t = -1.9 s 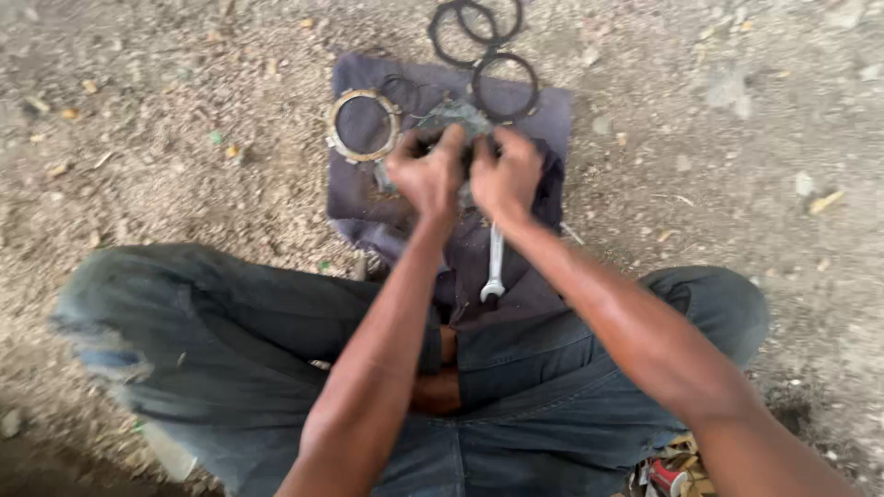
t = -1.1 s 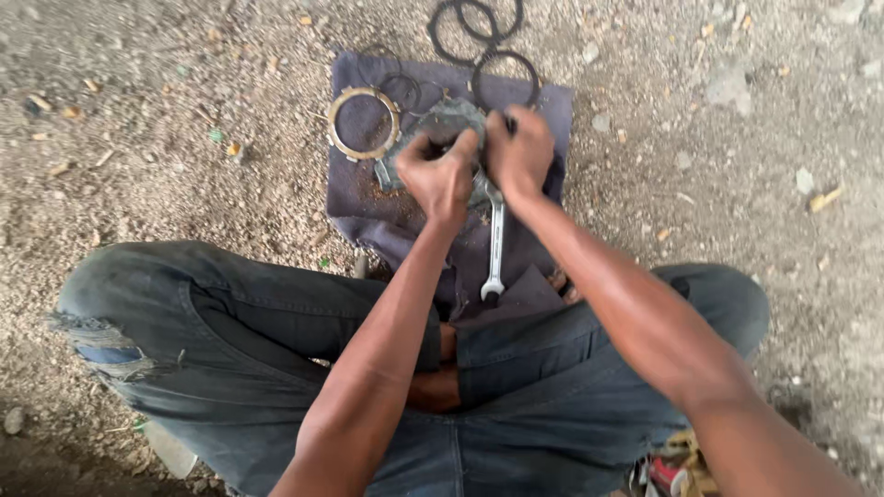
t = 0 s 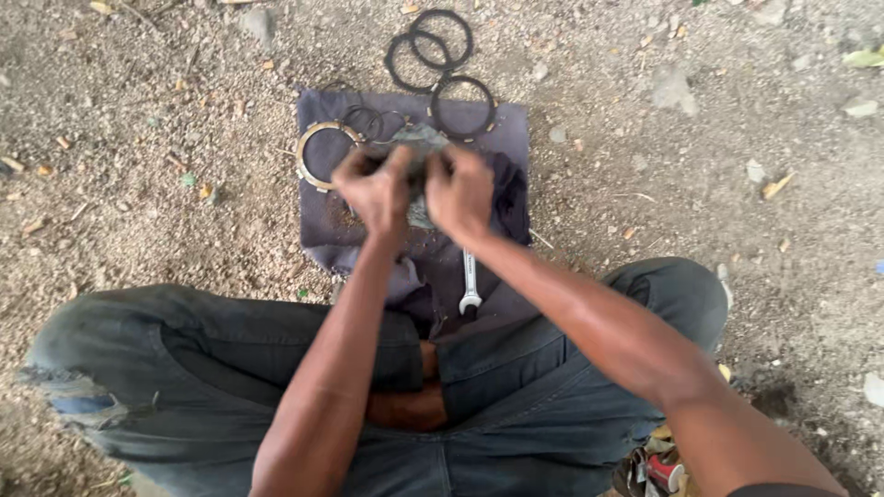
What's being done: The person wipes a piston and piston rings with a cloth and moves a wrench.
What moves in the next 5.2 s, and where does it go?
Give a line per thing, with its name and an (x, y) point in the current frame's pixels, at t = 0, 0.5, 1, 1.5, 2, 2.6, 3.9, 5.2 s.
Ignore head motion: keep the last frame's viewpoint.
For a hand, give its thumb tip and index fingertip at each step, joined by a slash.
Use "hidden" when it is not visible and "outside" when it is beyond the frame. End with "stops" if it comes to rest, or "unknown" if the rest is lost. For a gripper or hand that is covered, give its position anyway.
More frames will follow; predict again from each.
grooved metal piston: (398, 171) (398, 170) (387, 174) (392, 183) (397, 181) (396, 182) (385, 191) (414, 191)
dark folded abrasive cloth: (437, 167) (435, 163) (458, 149) (430, 166) (434, 165) (430, 174) (419, 193) (463, 144)
left hand: (404, 149)/(400, 157) (401, 148)/(396, 153) (377, 154)/(384, 145) (390, 165)/(386, 162) (399, 164)/(392, 160) (400, 162)/(394, 160) (383, 166)/(375, 171) (408, 160)/(408, 159)
right hand: (434, 153)/(437, 161) (431, 148)/(434, 153) (455, 130)/(461, 143) (422, 152)/(430, 162) (427, 156)/(432, 167) (426, 161)/(430, 164) (413, 178)/(428, 193) (462, 122)/(466, 141)

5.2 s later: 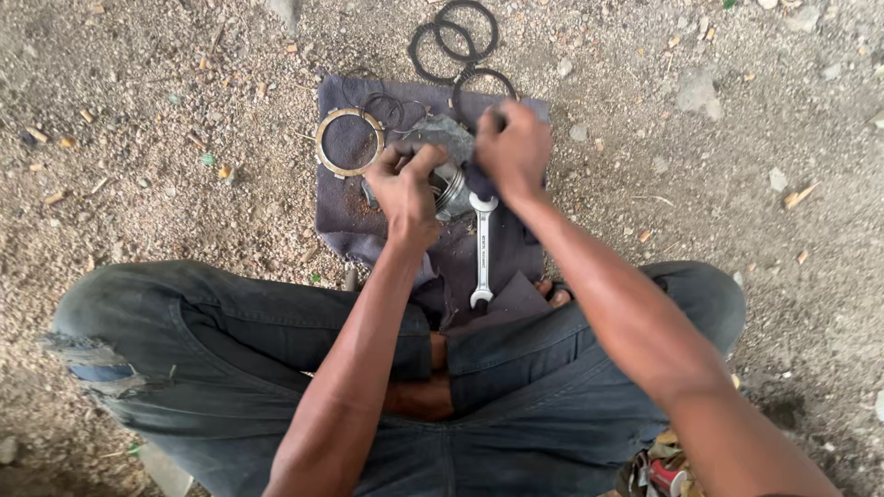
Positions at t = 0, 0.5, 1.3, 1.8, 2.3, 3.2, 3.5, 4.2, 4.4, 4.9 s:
grooved metal piston: (438, 181) (418, 168) (424, 169) (424, 163) (425, 179) (418, 174) (423, 172) (426, 170) stops
dark folded abrasive cloth: (489, 135) (458, 156) (467, 154) (459, 171) (474, 154) (459, 175) (462, 159) (466, 159) (467, 166) (468, 159)
left hand: (434, 149)/(434, 148) (416, 144)/(405, 146) (426, 147)/(413, 154) (428, 143)/(417, 147) (416, 146)/(409, 150) (417, 147)/(407, 163) (428, 146)/(417, 161) (431, 146)/(417, 159) (428, 142)/(416, 159) (431, 131)/(414, 156)
right hand: (489, 112)/(492, 132) (451, 139)/(460, 153) (457, 142)/(462, 151) (459, 163)/(462, 170) (471, 123)/(478, 134) (451, 155)/(463, 164) (455, 143)/(460, 156) (463, 137)/(469, 154) (463, 149)/(472, 168) (464, 142)/(473, 158)

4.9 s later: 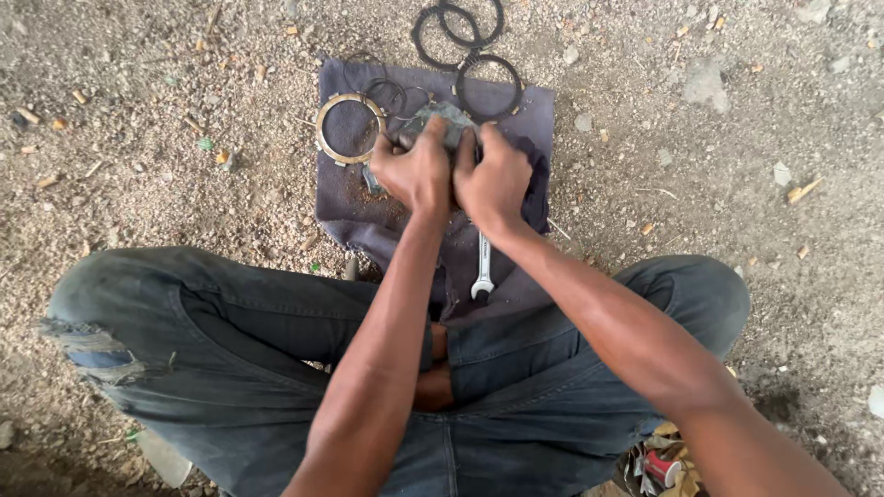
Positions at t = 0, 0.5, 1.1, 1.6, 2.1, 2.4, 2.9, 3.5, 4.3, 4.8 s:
grooved metal piston: (434, 157) (438, 158) (438, 160) (433, 156) (439, 159) (454, 172) (421, 186) (429, 198) (435, 187) (432, 191)
dark folded abrasive cloth: (471, 149) (475, 135) (473, 133) (466, 147) (476, 133) (507, 109) (473, 142) (466, 159) (469, 170) (451, 171)
left hand: (435, 119)/(417, 144) (439, 128)/(425, 141) (433, 123)/(427, 127) (431, 120)/(425, 131) (435, 123)/(425, 134) (447, 136)/(440, 145) (409, 150)/(413, 153) (408, 168)/(403, 183) (415, 164)/(417, 166) (412, 162)/(422, 171)
right hand: (468, 131)/(477, 148) (472, 110)/(483, 135) (473, 111)/(480, 140) (462, 126)/(472, 146) (475, 113)/(483, 138) (504, 81)/(514, 100) (461, 113)/(473, 124) (455, 143)/(472, 153) (460, 147)/(469, 161) (438, 153)/(458, 163)

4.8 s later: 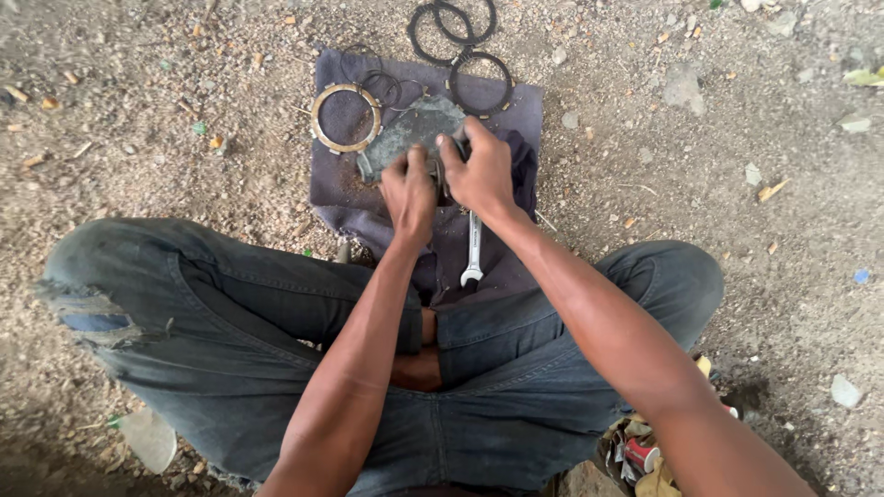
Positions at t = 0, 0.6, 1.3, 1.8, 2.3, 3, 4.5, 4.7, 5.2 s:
grooved metal piston: (432, 175) (442, 183) (441, 183) (437, 179) (433, 173) (433, 169) (413, 165) (414, 166) (422, 176)
dark folded abrasive cloth: (453, 155) (466, 149) (466, 147) (465, 148) (461, 152) (489, 138) (460, 155) (464, 146) (453, 165)
left hand: (415, 146)/(423, 157) (427, 152)/(432, 164) (431, 155)/(440, 170) (426, 147)/(429, 156) (420, 144)/(417, 156) (416, 140)/(428, 158) (396, 135)/(409, 146) (393, 135)/(408, 142) (407, 144)/(414, 160)
right hand: (441, 136)/(460, 147) (454, 130)/(473, 140) (453, 132)/(466, 140) (452, 130)/(469, 138) (451, 132)/(466, 149) (488, 104)/(502, 120) (450, 136)/(465, 144) (460, 123)/(467, 131) (439, 145)/(459, 151)

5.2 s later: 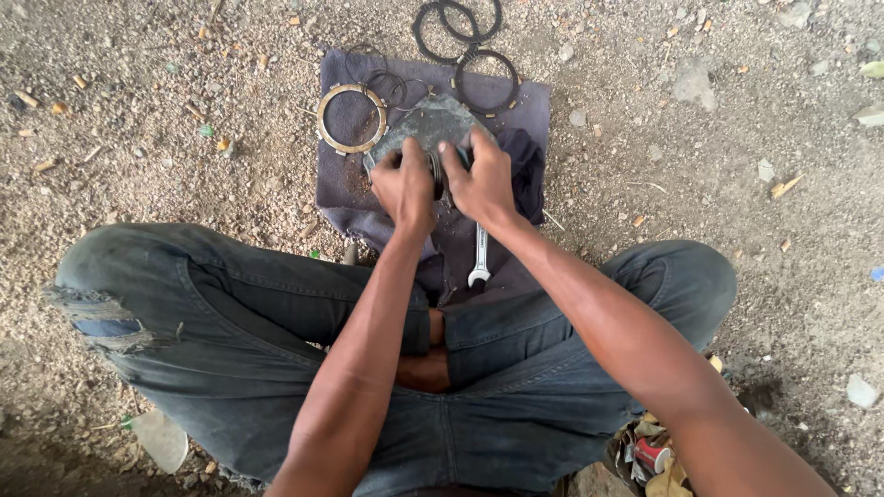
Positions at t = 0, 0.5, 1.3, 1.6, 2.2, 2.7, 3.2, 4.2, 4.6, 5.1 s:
grooved metal piston: (427, 174) (426, 172) (423, 170) (426, 169) (436, 177) (437, 174) (440, 174) (453, 182) (443, 175) (458, 188)
dark folded abrasive cloth: (457, 162) (455, 155) (452, 160) (453, 160) (492, 141) (464, 142) (482, 142) (502, 123) (499, 125) (475, 140)
left hand: (411, 142)/(418, 158) (415, 144)/(423, 153) (415, 141)/(421, 150) (419, 143)/(422, 152) (427, 146)/(439, 152) (432, 148)/(435, 155) (423, 147)/(427, 159) (450, 158)/(444, 163) (432, 148)/(434, 155) (451, 162)/(456, 164)
right hand: (443, 142)/(463, 148) (442, 139)/(463, 152) (443, 144)/(458, 148) (442, 144)/(459, 144) (487, 114)/(504, 127) (456, 124)/(477, 131) (480, 115)/(498, 130) (493, 98)/(514, 105) (490, 106)/(511, 118) (466, 129)/(481, 133)

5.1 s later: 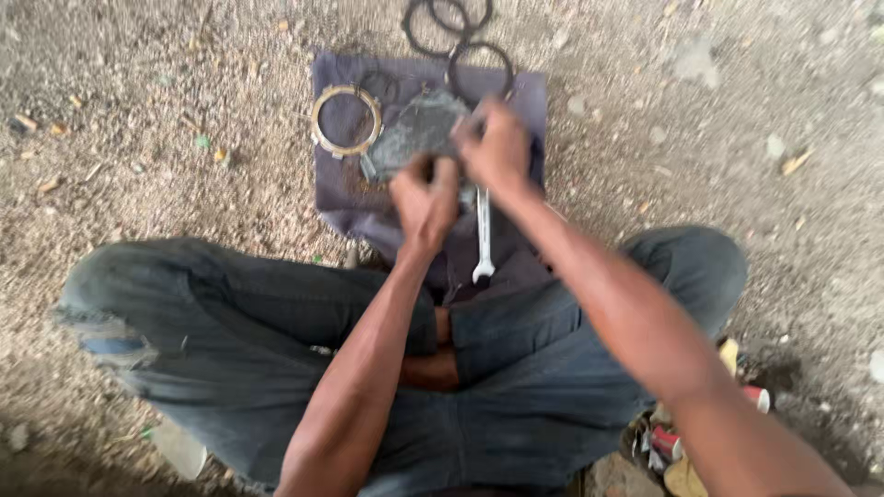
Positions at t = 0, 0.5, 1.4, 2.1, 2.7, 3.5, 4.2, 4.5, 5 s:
grooved metal piston: (453, 185) (457, 189) (427, 160) (421, 145) (423, 146) (416, 149) (419, 154) stops
dark folded abrasive cloth: (468, 135) (491, 117) (490, 122) (476, 138) (455, 144) (439, 133) (446, 137) (442, 134) (453, 132)
left hand: (444, 159)/(450, 161) (446, 163)/(446, 170) (407, 134)/(419, 137) (452, 162)/(417, 117) (438, 152)/(416, 124) (428, 157)/(411, 117) (432, 157)/(413, 119) (436, 157)/(416, 124) (433, 168)/(414, 123)
right hand: (458, 125)/(473, 128) (481, 97)/(499, 105) (480, 102)/(491, 115) (468, 125)/(484, 129) (450, 119)/(460, 137) (433, 115)/(444, 120) (438, 118)/(452, 123) (434, 116)/(444, 115) (445, 116)/(463, 113)

